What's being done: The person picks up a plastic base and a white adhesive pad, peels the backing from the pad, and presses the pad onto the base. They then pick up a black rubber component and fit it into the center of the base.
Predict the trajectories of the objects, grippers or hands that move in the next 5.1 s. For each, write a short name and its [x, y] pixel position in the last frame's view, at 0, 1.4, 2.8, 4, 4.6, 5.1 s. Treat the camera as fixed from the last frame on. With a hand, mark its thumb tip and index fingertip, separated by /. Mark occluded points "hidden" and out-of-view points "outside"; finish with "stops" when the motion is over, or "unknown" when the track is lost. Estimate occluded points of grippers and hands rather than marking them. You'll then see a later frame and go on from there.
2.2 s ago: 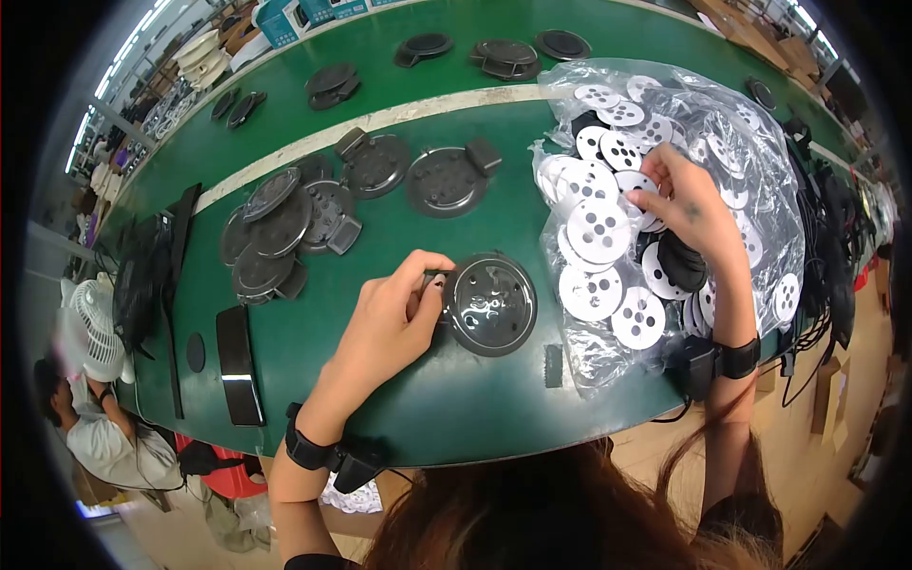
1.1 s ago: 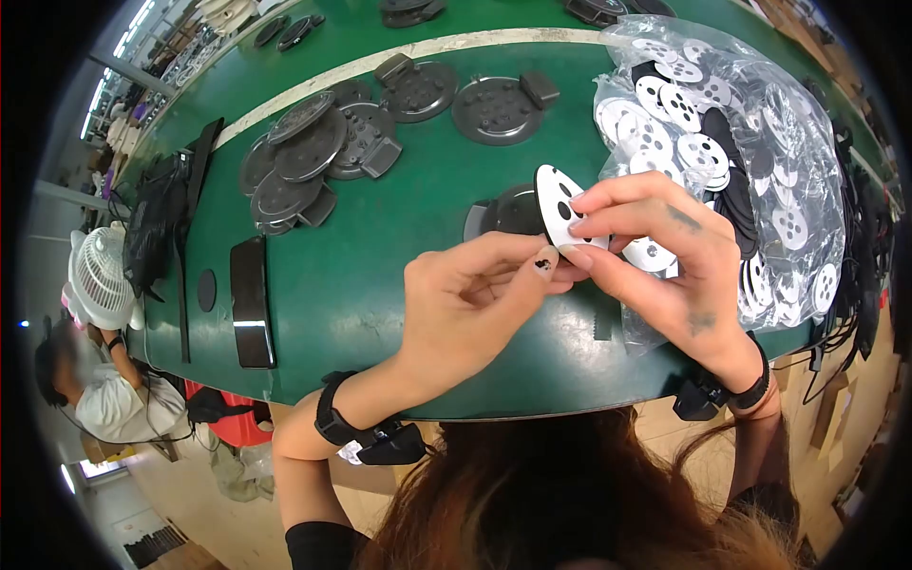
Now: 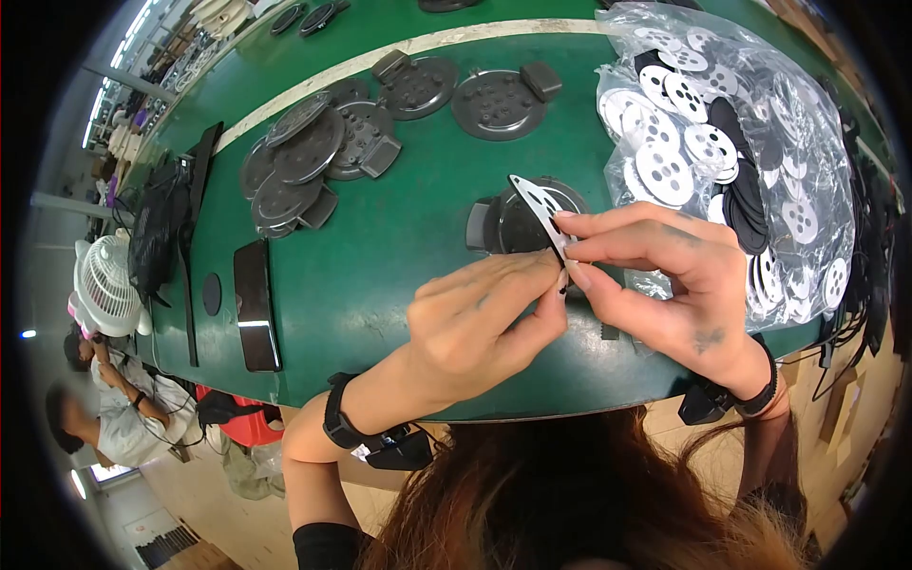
smoky translucent plastic base: [524, 221] [524, 221] [524, 221] [542, 240] [543, 192] [544, 223]
round black rubber pad: [539, 225] [515, 111] [625, 240] [688, 158] [642, 177] [607, 200]
white perforated backing paper: [543, 218] [644, 189] [574, 134] stops
left hand: [547, 279]/[551, 267] [441, 189]/[473, 190] [513, 257]/[552, 253] [514, 244]/[484, 196] [510, 232]/[532, 173] [539, 279]/[547, 206]
right hand: [586, 275]/[590, 248] [700, 182]/[687, 179] [713, 244]/[579, 160] [759, 162]/[624, 122] [670, 163]/[645, 143] [632, 200]/[632, 170]

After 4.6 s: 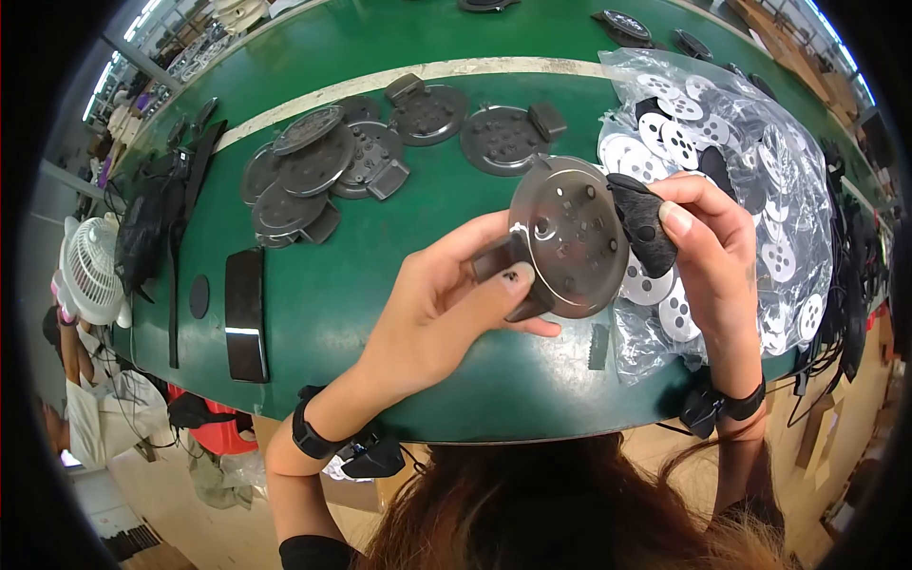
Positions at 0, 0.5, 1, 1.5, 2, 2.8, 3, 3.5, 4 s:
smoky translucent plastic base: [567, 238] [569, 265] [560, 268] [570, 251] [564, 269] outside stops
smoky translucent plastic base: [370, 158] [370, 158] [370, 158] [370, 158] [370, 158] [441, 177] [482, 247] [497, 394] [502, 373]
round black rubber pad: [643, 225] [613, 245] [597, 249] [593, 254] [566, 270] outside stops
round black rubber pad: hidden hidden hidden hidden hidden [700, 193] [705, 195] [639, 230] [592, 242]
white perforated backing paper: hidden hidden hidden hidden hidden [701, 193] [705, 195] [636, 229] [588, 241]
left hand: [526, 268]/[544, 214] [549, 312]/[557, 245] [555, 319]/[554, 246] [565, 314]/[553, 244] [484, 236]/[493, 199] [367, 155]/[389, 120] [401, 193]/[436, 175] [563, 294]/[584, 272] [545, 297]/[553, 287]
right hand: [667, 214]/[646, 193] [632, 245]/[634, 218] [618, 254]/[616, 222] [565, 320]/[614, 209] [617, 219]/[616, 225] [701, 202]/[706, 176] [701, 214]/[712, 176] [655, 295]/[682, 222] [607, 300]/[623, 262]

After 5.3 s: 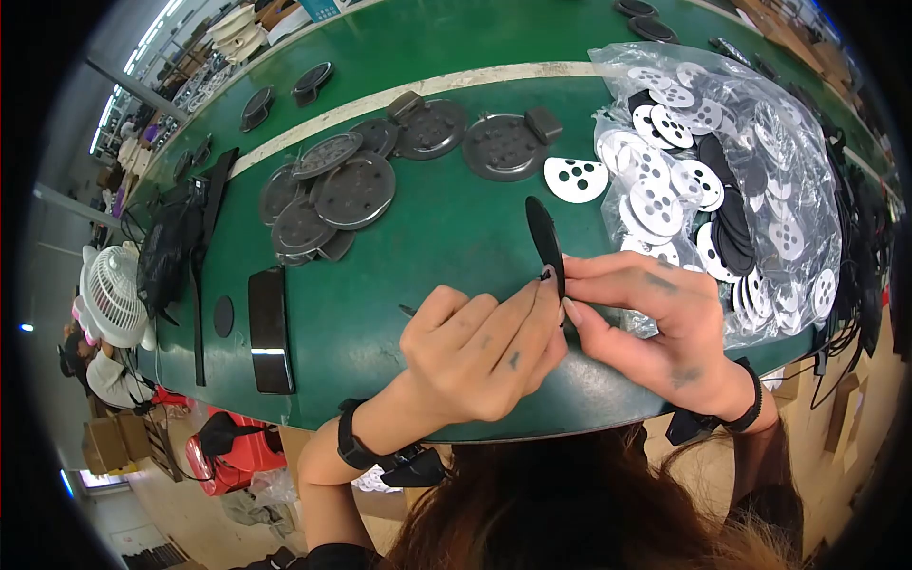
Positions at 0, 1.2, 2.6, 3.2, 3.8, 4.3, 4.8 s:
smoky translucent plastic base: [408, 311] [474, 371] [494, 358] [545, 251] [554, 264] [550, 264] [550, 239]
round black rubber pad: [546, 249] [552, 230] [631, 248] [639, 242] [596, 258] [582, 240] [561, 243]
white perforated backing paper: hidden [637, 190] [546, 192] stops
left hand: [535, 309]/[544, 287] [516, 261]/[521, 271] [454, 215]/[537, 270] [477, 228]/[490, 204] [535, 308]/[526, 257] [540, 303]/[525, 266] [512, 257]/[506, 227]
right hand: [581, 317]/[579, 285] [680, 194]/[678, 186] [690, 223]/[597, 208] [655, 224]/[640, 207] [616, 245]/[612, 232] [591, 267]/[602, 223] [605, 256]/[609, 224]

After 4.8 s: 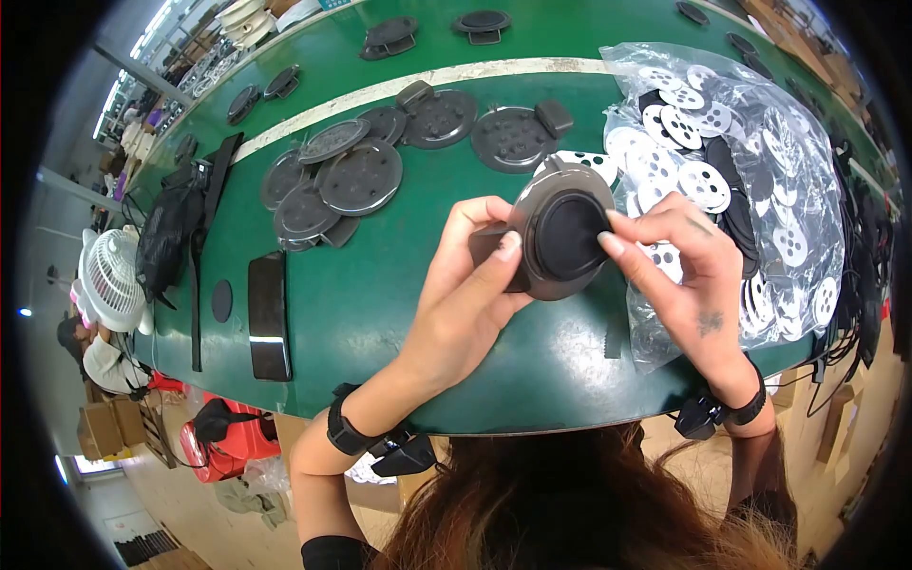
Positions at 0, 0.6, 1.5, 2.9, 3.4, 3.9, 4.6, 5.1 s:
smoky translucent plastic base: [560, 231] [488, 187] [558, 230] [574, 241] [593, 261] [601, 140] outside outside
smoky translucent plastic base: [359, 178] [359, 178] [359, 178] [359, 178] [359, 178] [359, 178] [433, 154] [523, 246]
round black rubber pad: [571, 235] [593, 273] [615, 234] [592, 240] [600, 266] [607, 138] outside outside
round black rubber pad: hidden hidden hidden hidden hidden hidden [705, 184] [714, 167]
white perforated backing paper: hidden hidden hidden hidden hidden hidden [704, 185] [712, 167]
left hand: [523, 246]/[517, 216] [454, 195]/[456, 177] [537, 290]/[519, 238] [559, 301]/[541, 258] [554, 291]/[537, 251] [438, 194]/[416, 158] [370, 164]/[370, 151] [463, 212]/[481, 201]
right hand: [615, 250]/[620, 218] [643, 272]/[656, 243] [641, 240]/[611, 190] [583, 291]/[613, 198] [612, 236]/[630, 190] [697, 146]/[642, 136] [704, 202]/[716, 177] [709, 191]/[726, 152]

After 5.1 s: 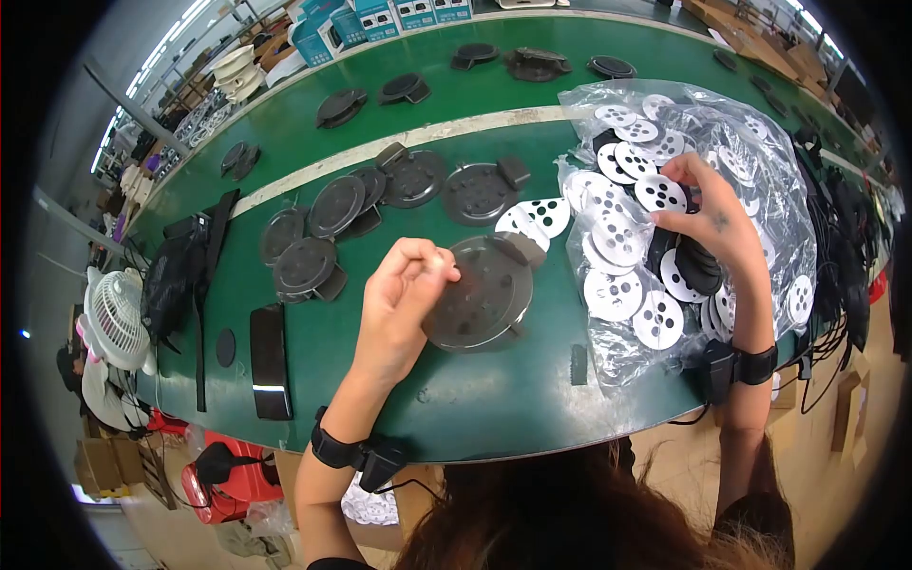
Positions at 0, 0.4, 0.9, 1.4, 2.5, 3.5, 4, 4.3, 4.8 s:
smoky translucent plastic base: [477, 292] [492, 311] [514, 310] [539, 353] [491, 304] [507, 329] [543, 378] [543, 379] [541, 385]
round black rubber pad: [661, 195] [642, 190] [595, 250] [549, 289] [518, 282] [529, 268] [574, 322] [579, 322] [583, 332]
white perforated backing paper: [661, 195] [638, 217] [600, 250] [553, 290] [526, 280] [608, 174] [457, 244] stops
left hand: [424, 269]/[440, 257] [483, 302]/[480, 240] [477, 282]/[492, 268] [511, 326]/[527, 325] [508, 330]/[507, 323] [484, 312]/[489, 317] [520, 349]/[536, 348] [525, 350]/[541, 345] [530, 358]/[536, 362]
right hand: [657, 219]/[672, 179] [676, 166]/[629, 171] [606, 241]/[603, 224] [577, 315]/[586, 306] [545, 336]/[541, 320] [622, 204]/[621, 175] [625, 390]/[535, 278] [619, 413]/[528, 285] [649, 409]/[529, 298]

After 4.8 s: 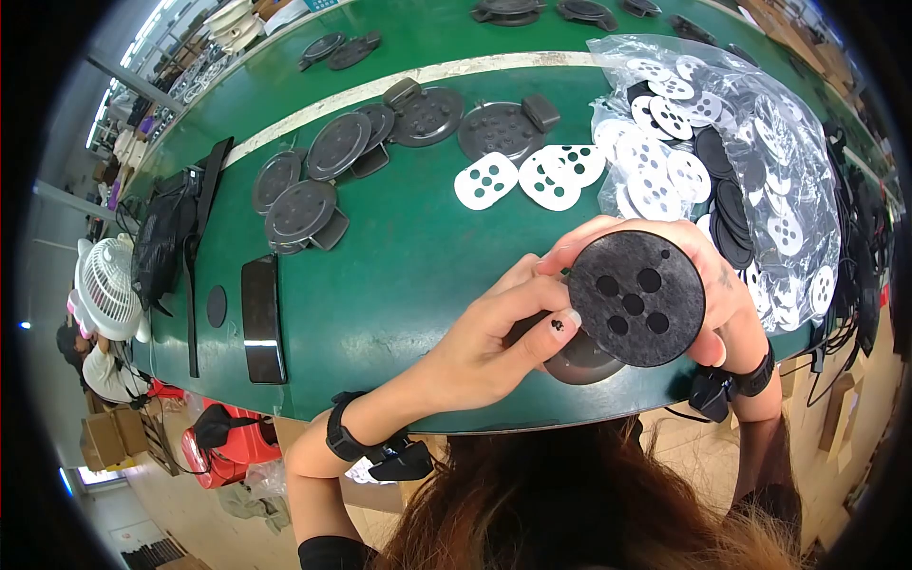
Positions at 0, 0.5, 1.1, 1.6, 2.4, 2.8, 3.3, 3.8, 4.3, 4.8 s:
smoky translucent plastic base: [580, 356] [571, 300] [542, 229] [547, 261] [546, 255] [583, 241] [581, 237] outside stops
smoky translucent plastic base: [301, 214] [301, 214] [301, 214] [301, 214] [301, 214] [301, 214] [301, 214] [301, 214] [292, 214] [404, 154]
round black rubber pad: [636, 298] [657, 249] [611, 213] [579, 239] [571, 238] [594, 244] [582, 234] outside stops
white perforated backing paper: [486, 181] [486, 181] [486, 181] [486, 181] [486, 181] [486, 181] [486, 181] [539, 186] stops
left hand: [569, 324]/[573, 328] [527, 277]/[537, 241] [489, 260]/[493, 237] [524, 294]/[514, 276] [531, 293]/[517, 282] [532, 287]/[513, 255] [460, 206]/[459, 190] [510, 268]/[522, 205] [336, 174]/[328, 145] [347, 154]/[368, 149]
right hand: [704, 395]/[578, 251] [708, 294]/[608, 196] [634, 224]/[631, 187] [607, 236]/[612, 218] [597, 252]/[606, 226] [579, 282]/[607, 187] [622, 178]/[633, 222] [602, 195]/[589, 179] [722, 127]/[705, 132] [690, 196]/[701, 151]

